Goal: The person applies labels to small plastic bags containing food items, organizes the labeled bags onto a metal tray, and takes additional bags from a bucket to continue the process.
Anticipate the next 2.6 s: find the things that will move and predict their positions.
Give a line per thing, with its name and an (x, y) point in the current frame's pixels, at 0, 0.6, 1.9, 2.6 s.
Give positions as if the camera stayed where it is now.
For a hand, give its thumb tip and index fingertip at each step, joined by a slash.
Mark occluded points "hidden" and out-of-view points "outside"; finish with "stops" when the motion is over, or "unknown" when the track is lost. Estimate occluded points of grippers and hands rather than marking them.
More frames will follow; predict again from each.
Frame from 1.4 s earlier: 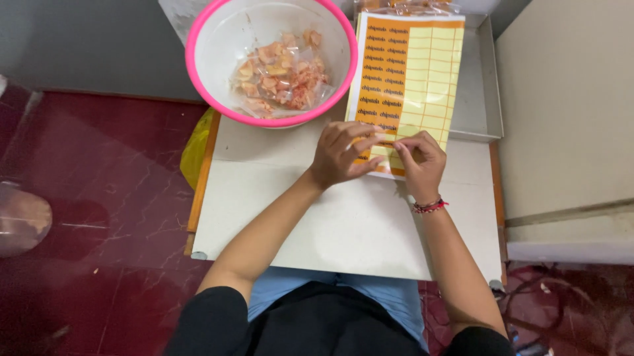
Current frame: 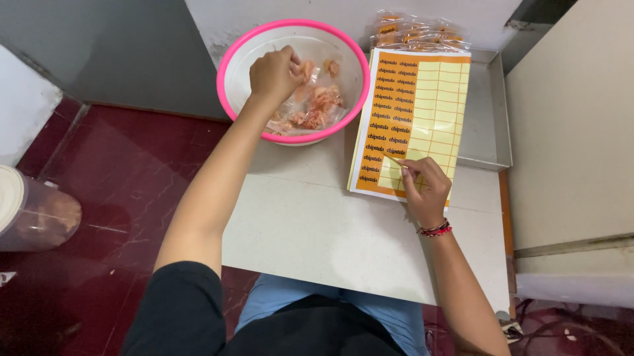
small orange label sticker: (395, 160) (457, 128) (432, 135) (429, 136)
small clear plastic bag of chips: (301, 75) (392, 128) (381, 181) (382, 182)
left hand: (301, 73)/(297, 68) (381, 130)/(366, 119) (390, 189)/(385, 178) (385, 190)/(386, 171)
right hand: (404, 166)/(401, 162) (420, 169)/(461, 138) (409, 176)/(442, 143) (412, 182)/(440, 144)

